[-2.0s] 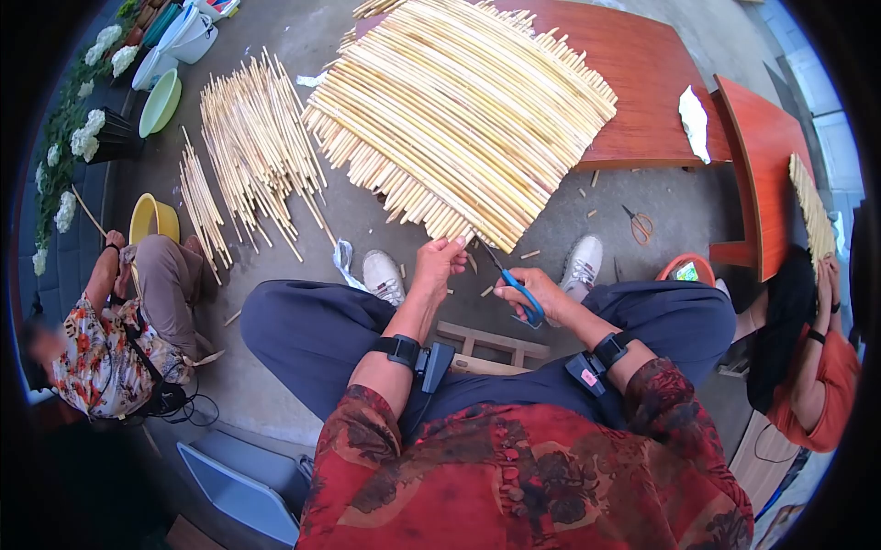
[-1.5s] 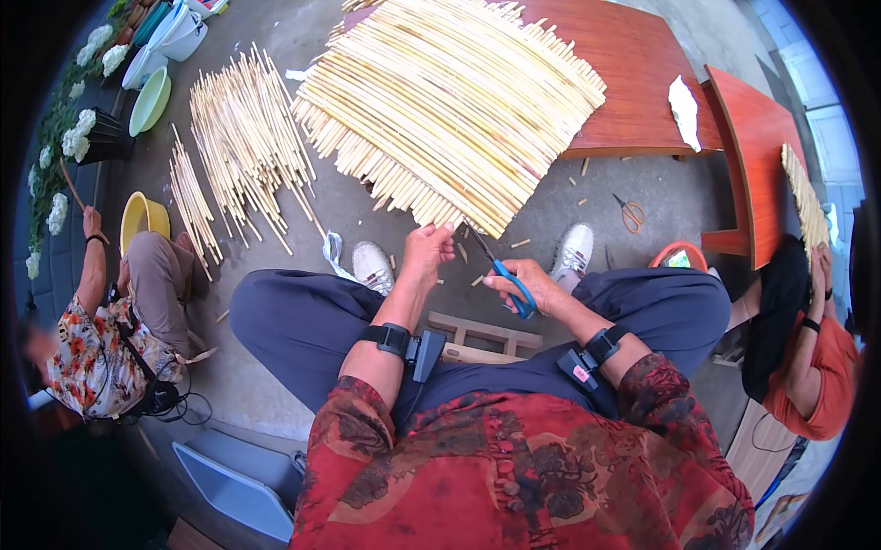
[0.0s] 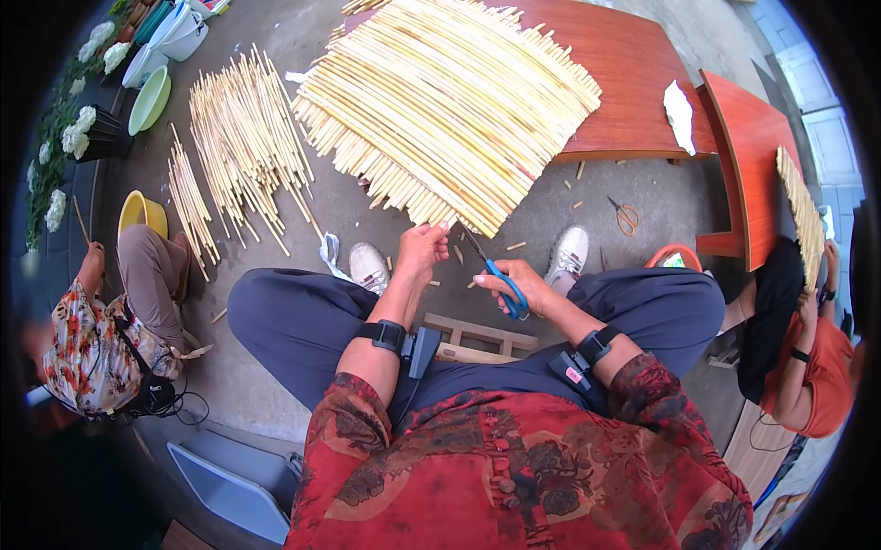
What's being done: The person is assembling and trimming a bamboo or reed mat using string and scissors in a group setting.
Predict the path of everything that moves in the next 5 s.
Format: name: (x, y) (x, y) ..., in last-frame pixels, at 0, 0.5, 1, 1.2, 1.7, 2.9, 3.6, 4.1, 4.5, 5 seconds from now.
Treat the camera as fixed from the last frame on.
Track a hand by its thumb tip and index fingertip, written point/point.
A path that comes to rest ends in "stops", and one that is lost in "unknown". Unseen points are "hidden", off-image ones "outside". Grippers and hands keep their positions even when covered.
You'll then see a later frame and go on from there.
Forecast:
right hand: (476, 280)/(486, 287) (475, 283)/(486, 290) (495, 280)/(500, 278) (498, 278)/(501, 275) (482, 278)/(488, 288) (472, 270)/(481, 283) (472, 265)/(482, 279) (470, 274)/(481, 279) (471, 268)/(486, 283) (465, 269)/(474, 285)

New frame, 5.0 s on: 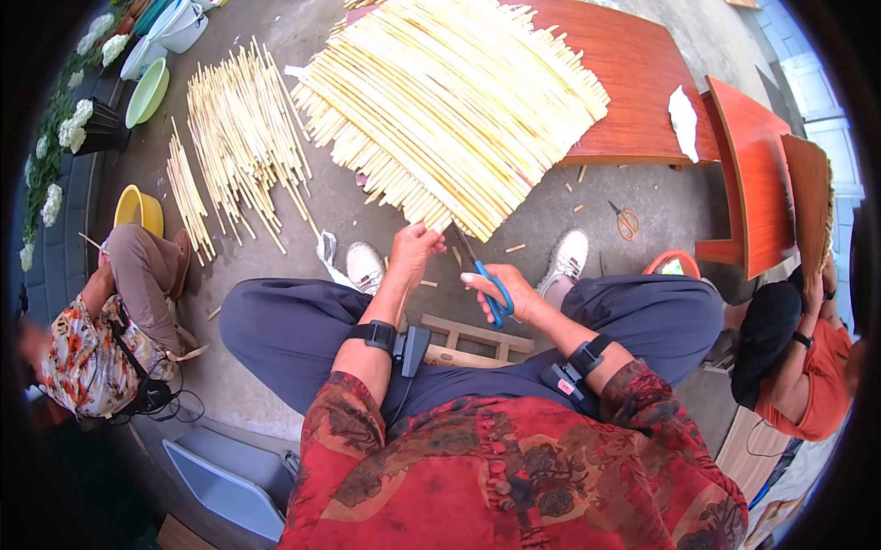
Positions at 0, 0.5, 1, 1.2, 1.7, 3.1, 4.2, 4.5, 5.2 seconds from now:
right hand: (465, 277)/(474, 292) (474, 281)/(486, 291) (478, 272)/(482, 292) (477, 275)/(482, 293) (484, 278)/(485, 295) (476, 284)/(487, 296) (477, 278)/(482, 294) (474, 276)/(482, 294) (472, 287)/(485, 293)

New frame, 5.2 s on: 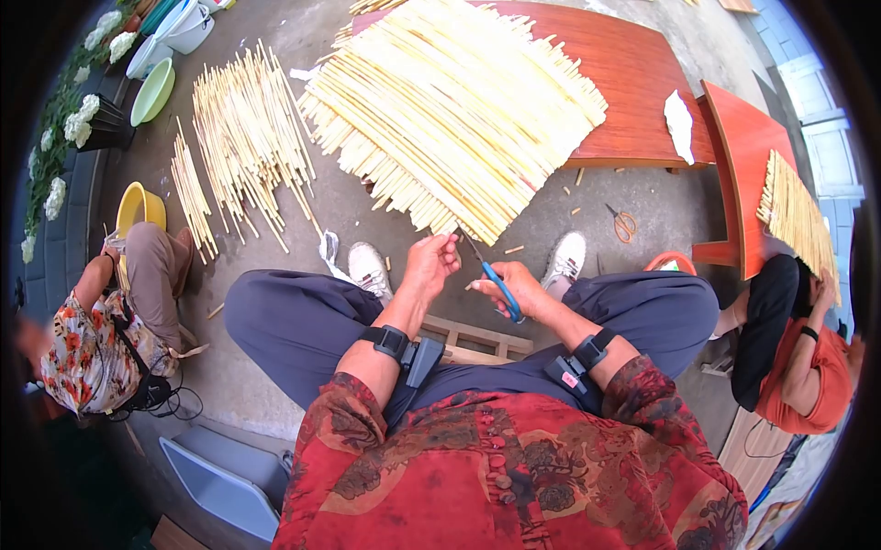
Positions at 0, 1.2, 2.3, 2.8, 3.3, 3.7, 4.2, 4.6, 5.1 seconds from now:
right hand: (474, 286)/(487, 292) (472, 280)/(483, 294) (474, 288)/(483, 295) (476, 289)/(487, 294) (477, 290)/(486, 291) (493, 284)/(496, 281) (488, 288)/(492, 287) (491, 287)/(493, 283) (494, 281)/(496, 278)

